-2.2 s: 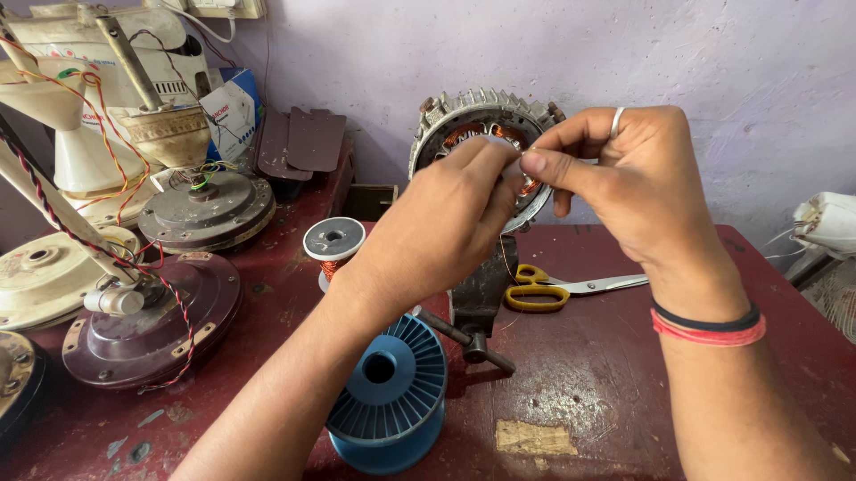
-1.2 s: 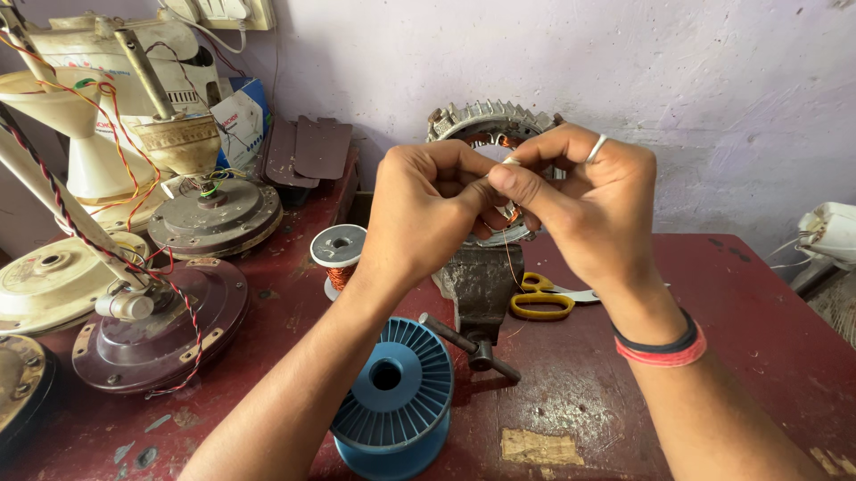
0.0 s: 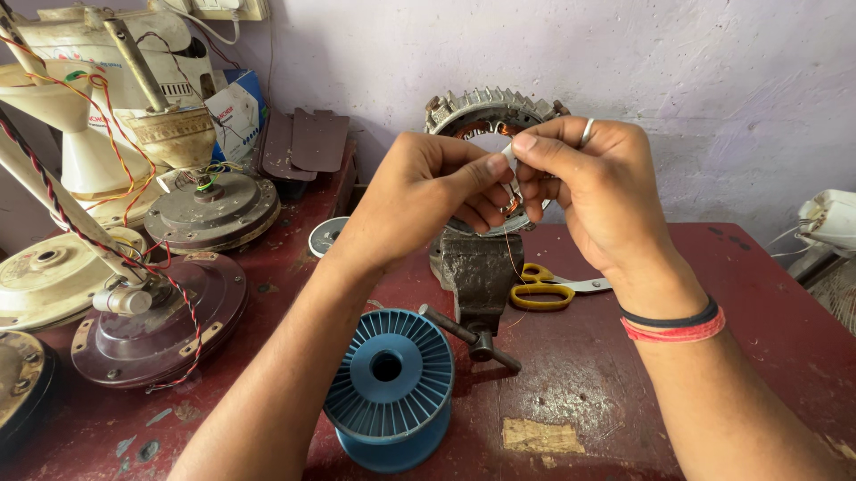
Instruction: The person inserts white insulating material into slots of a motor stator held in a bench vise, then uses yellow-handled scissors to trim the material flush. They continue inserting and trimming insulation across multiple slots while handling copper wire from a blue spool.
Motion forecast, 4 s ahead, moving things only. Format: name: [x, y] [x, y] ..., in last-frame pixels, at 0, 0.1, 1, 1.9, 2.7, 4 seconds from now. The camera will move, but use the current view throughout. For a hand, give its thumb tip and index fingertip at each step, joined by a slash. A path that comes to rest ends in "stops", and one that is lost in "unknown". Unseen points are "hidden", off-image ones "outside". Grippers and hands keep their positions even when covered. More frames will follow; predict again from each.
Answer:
small white insulation strip: [510, 154] [508, 153] [508, 154] [503, 163] [550, 164] [580, 158]
left hand: [500, 159]/[511, 176] [502, 159]/[512, 179] [497, 164]/[506, 169] [406, 115]/[418, 114] [398, 137]/[473, 154] [388, 136]/[406, 154]
right hand: [528, 141]/[519, 152] [526, 140]/[517, 157] [535, 144]/[509, 157] [519, 153]/[517, 151] [565, 171]/[563, 150] [588, 155]/[598, 151]

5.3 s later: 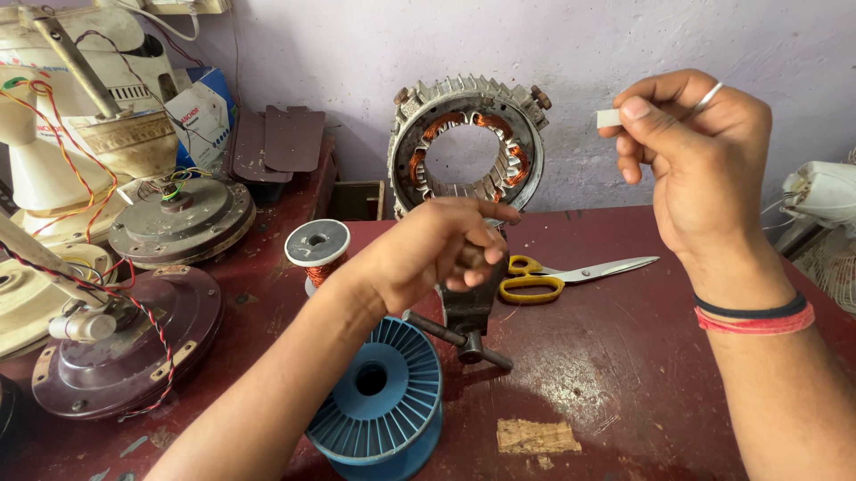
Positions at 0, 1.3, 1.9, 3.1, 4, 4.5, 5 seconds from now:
small white insulation strip: [610, 118] [509, 194] [487, 196] stops
left hand: [481, 236]/[506, 216] [464, 287]/[481, 194] [464, 297]/[470, 198] [456, 302]/[467, 197] [459, 303]/[466, 198] stops
right hand: [631, 103]/[624, 114] [513, 194]/[512, 179] [488, 200]/[501, 202] stops

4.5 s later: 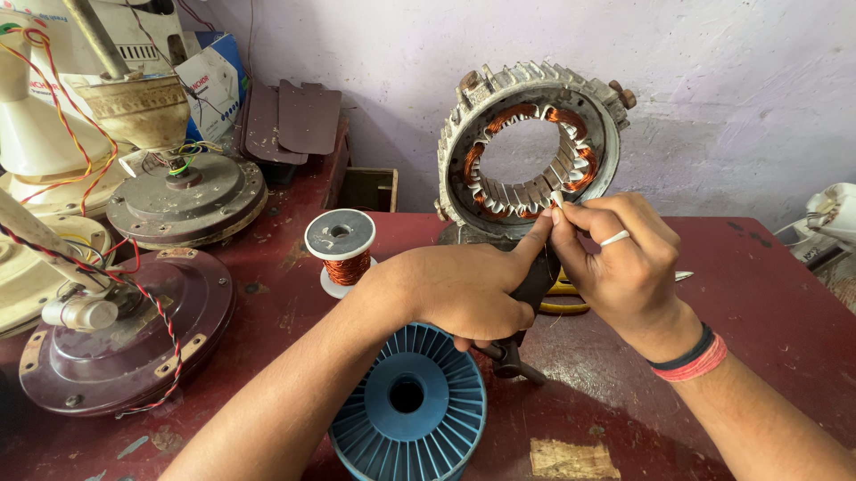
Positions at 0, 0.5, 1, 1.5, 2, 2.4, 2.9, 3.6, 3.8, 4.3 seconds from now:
small white insulation strip: [556, 198] [558, 201] [559, 196] [557, 196] [554, 197] [559, 201] [638, 157] hidden hidden hidden
left hand: [529, 320]/[530, 203] [530, 321]/[528, 205] [529, 320]/[531, 201] [520, 283]/[536, 205] [510, 252]/[519, 178] [516, 255]/[536, 204] [530, 253]/[544, 199] [523, 272]/[546, 219] [525, 276]/[550, 213] [520, 276]/[543, 209]
right hand: [555, 211]/[569, 211] [558, 212]/[571, 214] [559, 208]/[573, 204] [553, 210]/[567, 216] [554, 210]/[567, 209] [566, 221]/[569, 199] [666, 158]/[659, 163] [613, 160]/[591, 150] [598, 164]/[560, 154] [591, 172]/[567, 154]

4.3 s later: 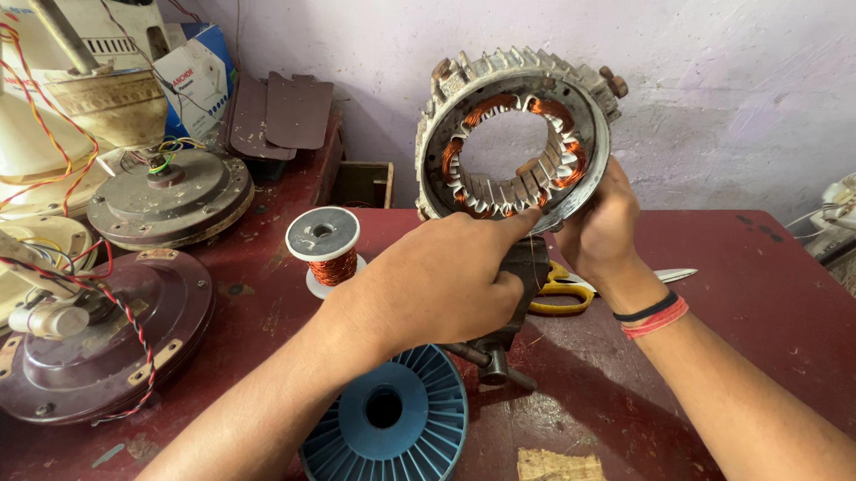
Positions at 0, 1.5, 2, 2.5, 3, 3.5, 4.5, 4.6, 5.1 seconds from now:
left hand: [504, 281]/[531, 208] [512, 274]/[523, 210] [504, 285]/[521, 201] [528, 253]/[508, 235] [527, 250]/[503, 255] [535, 247]/[506, 238] [542, 253]/[527, 203] [542, 254]/[523, 201] [522, 274]/[538, 195]
right hand: [587, 167]/[562, 148] [555, 128]/[546, 152] [562, 126]/[542, 151] [588, 142]/[550, 142] [589, 145]/[547, 151] [558, 129]/[543, 150] stops

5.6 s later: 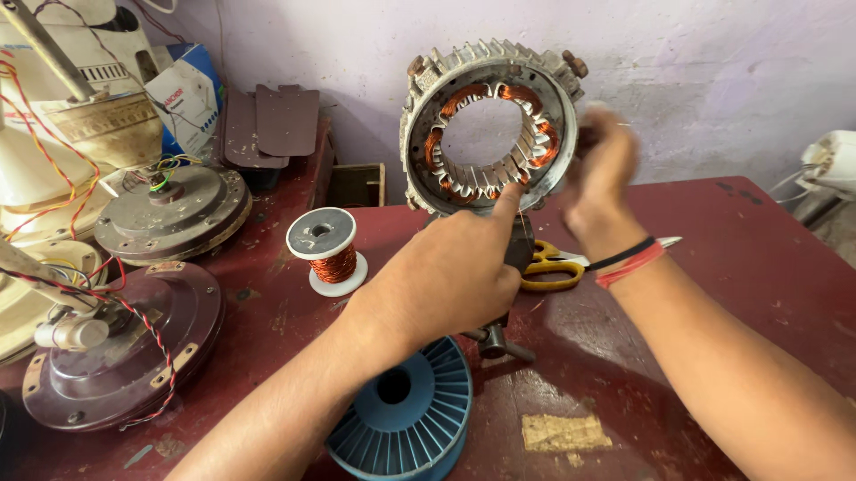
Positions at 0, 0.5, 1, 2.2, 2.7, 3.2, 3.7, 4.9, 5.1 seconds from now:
small white insulation strip: hidden [542, 169] [523, 164] [518, 183] [514, 180] [519, 181] [517, 181] [519, 185] [519, 187]
left hand: [496, 268]/[501, 182] [505, 187]/[513, 171] [508, 157]/[512, 169] [510, 183]/[509, 181] [511, 188]/[508, 168] [359, 105]/[362, 75] [386, 124]/[402, 93] [467, 273]/[501, 192] [464, 281]/[504, 190]
right hand: [600, 105]/[583, 115] [543, 191]/[535, 197] [520, 176]/[529, 141] [532, 186]/[526, 179] [542, 180]/[539, 172] [524, 191]/[538, 199] [522, 185]/[536, 193] [527, 190]/[539, 200] [526, 194]/[538, 203]

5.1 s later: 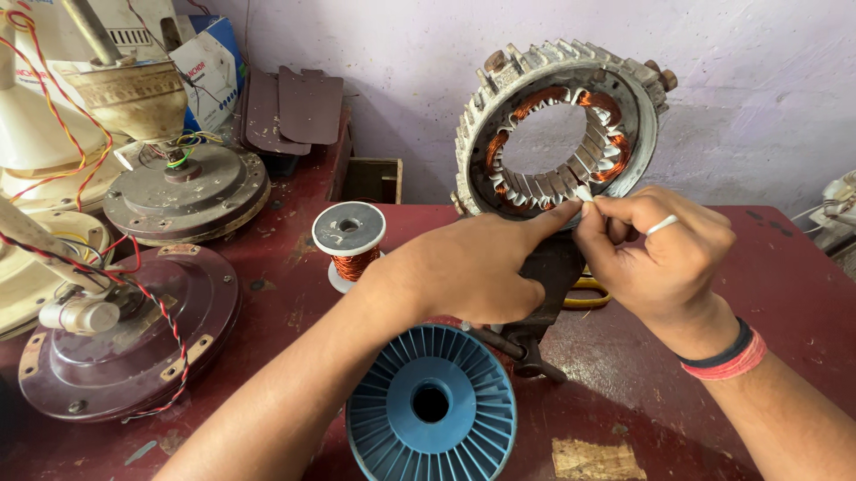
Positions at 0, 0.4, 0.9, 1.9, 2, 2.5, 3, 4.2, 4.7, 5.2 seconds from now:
left hand: [527, 291]/[568, 194] [530, 300]/[566, 192] [534, 302]/[564, 195] [534, 304]/[564, 193] [533, 306]/[562, 193] [532, 303]/[563, 193] [531, 307]/[562, 193] [534, 300]/[565, 191] [537, 305]/[568, 192] [541, 301]/[566, 191]
right hand: [591, 200]/[605, 211] [590, 191]/[605, 204] [587, 205]/[605, 204] [587, 201]/[593, 184] [591, 204]/[596, 188] [586, 202]/[595, 185] [602, 225]/[587, 192] [593, 198]/[596, 177] [595, 197]/[602, 175] [603, 191]/[611, 182]

